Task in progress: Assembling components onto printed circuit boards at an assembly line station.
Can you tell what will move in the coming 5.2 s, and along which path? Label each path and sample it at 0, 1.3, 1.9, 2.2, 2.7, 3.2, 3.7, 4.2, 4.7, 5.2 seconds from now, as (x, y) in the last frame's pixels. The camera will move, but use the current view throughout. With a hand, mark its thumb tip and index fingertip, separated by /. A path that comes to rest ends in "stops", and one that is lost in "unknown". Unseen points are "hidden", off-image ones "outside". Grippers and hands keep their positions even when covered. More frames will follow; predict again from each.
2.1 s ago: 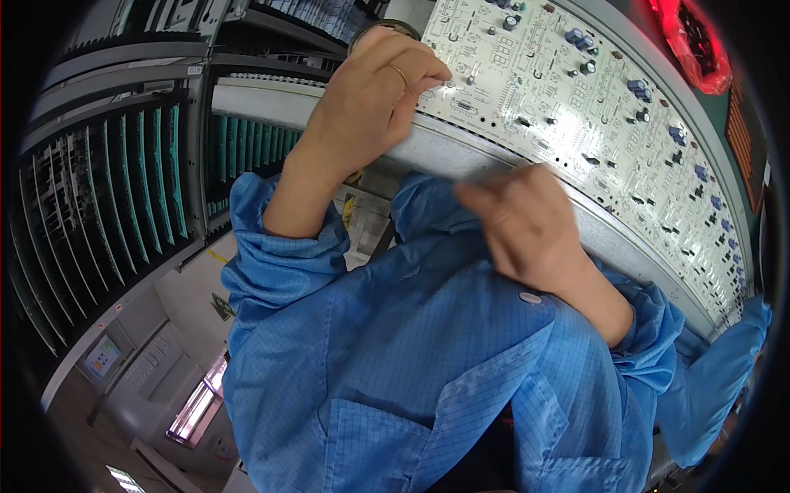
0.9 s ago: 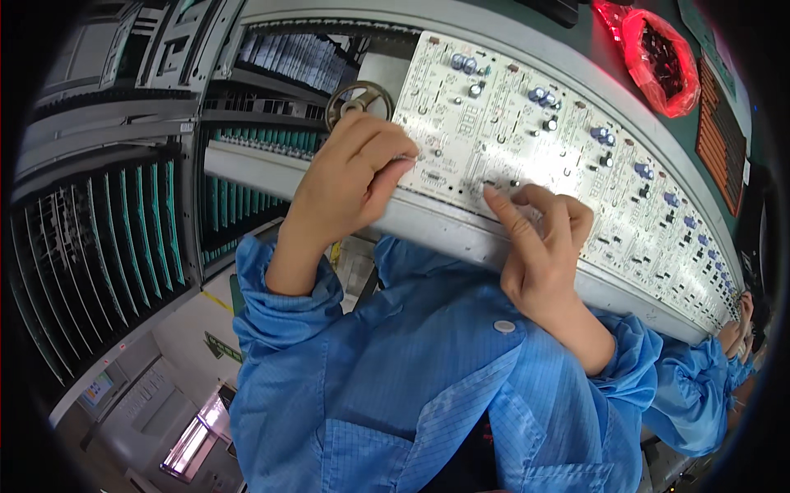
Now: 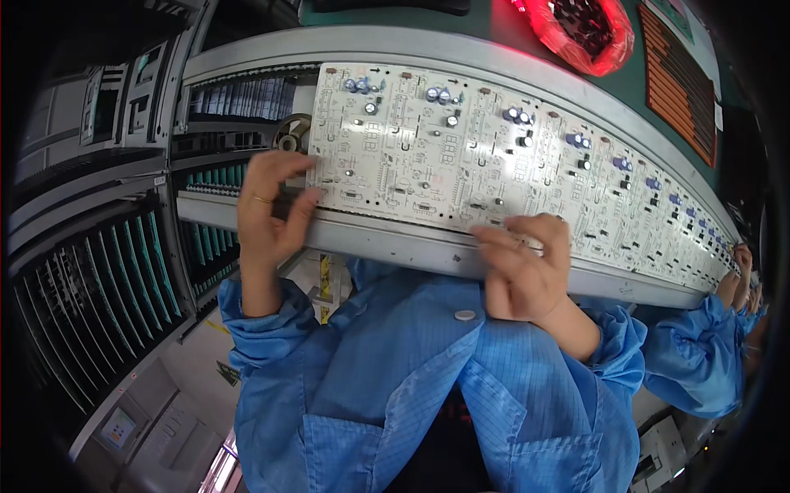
white circuit board panel: hidden hidden hidden hidden hidden hidden (87, 447) (265, 208) (266, 159) (274, 105)
left hand: (309, 182)/(309, 164) (228, 138)/(234, 121) (211, 134)/(215, 118) (210, 130)/(214, 116) (210, 158)/(195, 143) (64, 372)/(57, 387) (174, 466)/(164, 464) (244, 346)/(236, 301) (165, 182)/(184, 174) (182, 112)/(192, 117)
right hand: (507, 258)/(490, 245) (617, 245)/(612, 225) (535, 293)/(529, 290) (381, 293)/(369, 292) (410, 268)/(384, 260) (431, 263)/(415, 262) (420, 301)/(394, 279) (429, 268)/(402, 231) (396, 271)/(375, 234) (401, 287)/(374, 259)

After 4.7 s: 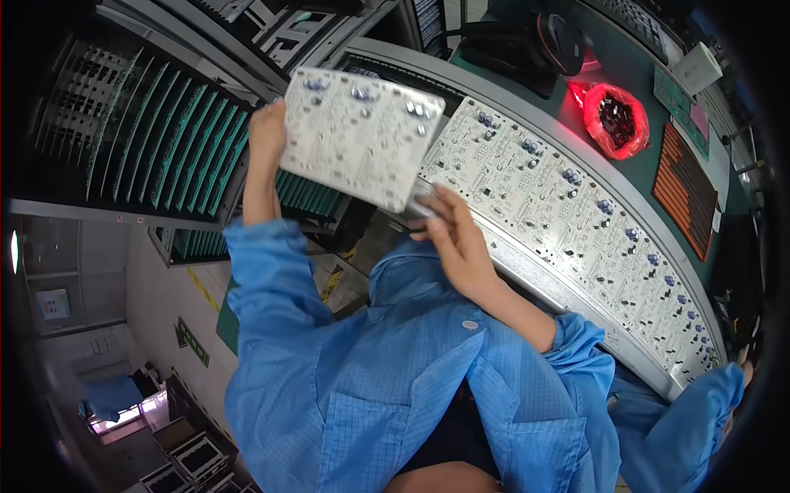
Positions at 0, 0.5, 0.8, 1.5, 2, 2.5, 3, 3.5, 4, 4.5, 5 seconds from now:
white circuit board panel: (358, 136) (375, 108) (377, 112) (381, 118) (384, 109) (374, 104) (376, 97) (368, 102) (371, 103) (374, 105) (373, 111)
left hand: (283, 103)/(296, 110) (313, 73)/(314, 83) (317, 74)/(316, 83) (328, 76)/(324, 79) (332, 85)/(313, 82) (317, 78)/(303, 77) (312, 73)/(298, 75) (309, 75)/(296, 76) unknown
right hand: (430, 222)/(425, 195) (423, 249)/(413, 219) (422, 250)/(412, 218) (430, 260)/(418, 233) (498, 288)/(498, 268) (553, 310)/(562, 294) (616, 327)/(640, 321) (631, 332)/(654, 329) (654, 347)/(671, 350) (659, 348)/(674, 355) (661, 344)/(677, 349)

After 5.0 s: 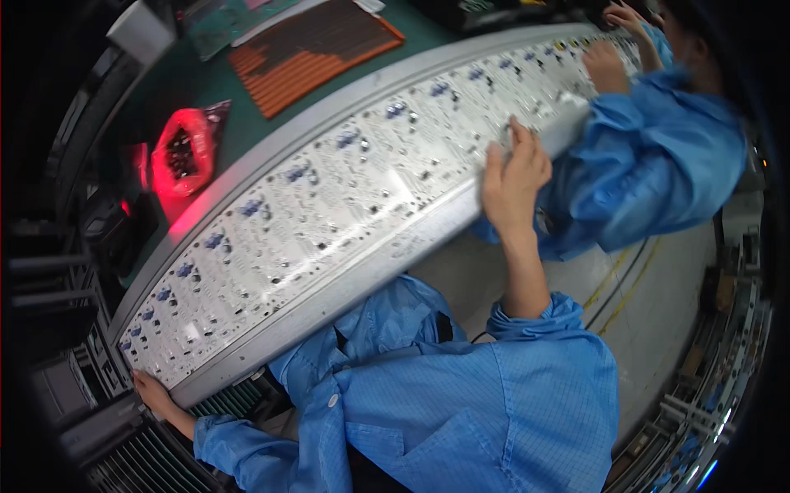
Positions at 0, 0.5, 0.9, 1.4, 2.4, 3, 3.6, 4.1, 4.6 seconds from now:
right hand: (493, 147)/(516, 120) (346, 41)/(344, 34) (337, 49)/(334, 47) (323, 51)/(318, 46) (276, 269)/(264, 264) (280, 276)/(271, 270) (266, 278)/(257, 267) (263, 273)/(255, 261) (258, 265)/(248, 253)

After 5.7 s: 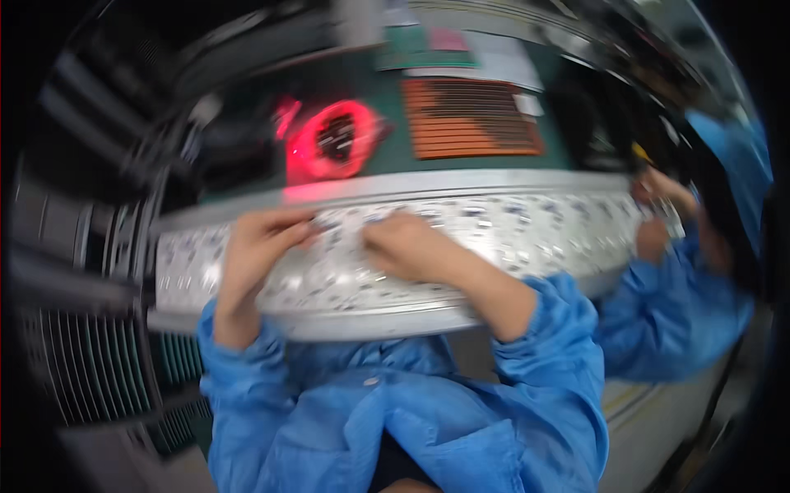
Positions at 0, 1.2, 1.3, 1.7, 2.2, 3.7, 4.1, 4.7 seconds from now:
left hand: (307, 229)/(314, 216) (335, 263)/(339, 259) (336, 264)/(338, 260) (342, 275)/(344, 268) (343, 282)/(345, 274) (344, 290)/(346, 284) stops
right hand: (375, 257)/(373, 245) (372, 271)/(369, 258) (371, 272)/(369, 259) (362, 276)/(358, 259) (359, 279)/(355, 262) (358, 280)/(355, 265) unknown

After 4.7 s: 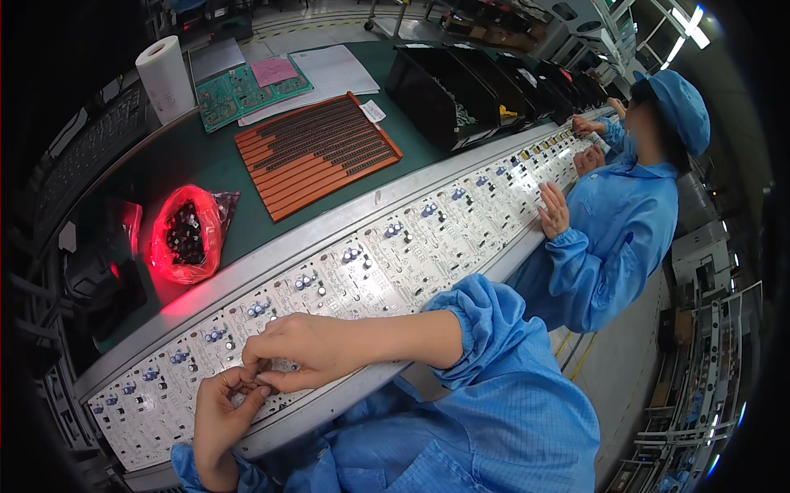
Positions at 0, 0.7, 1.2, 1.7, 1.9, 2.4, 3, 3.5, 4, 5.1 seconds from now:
left hand: (267, 391)/(266, 384) (268, 392)/(267, 386) (269, 395)/(269, 390) (272, 406)/(271, 406) (273, 408)/(274, 405) (277, 411)/(280, 402) (274, 410)/(279, 403) (281, 430)/(280, 415) (343, 453)/(353, 451) (345, 448)/(353, 446)
right hand: (270, 384)/(261, 371) (272, 385)/(261, 371) (276, 392)/(263, 380) (280, 398)/(265, 388) (279, 399)/(264, 390) (276, 401)/(264, 393) (278, 406)/(265, 398) (295, 476)/(283, 476) unknown

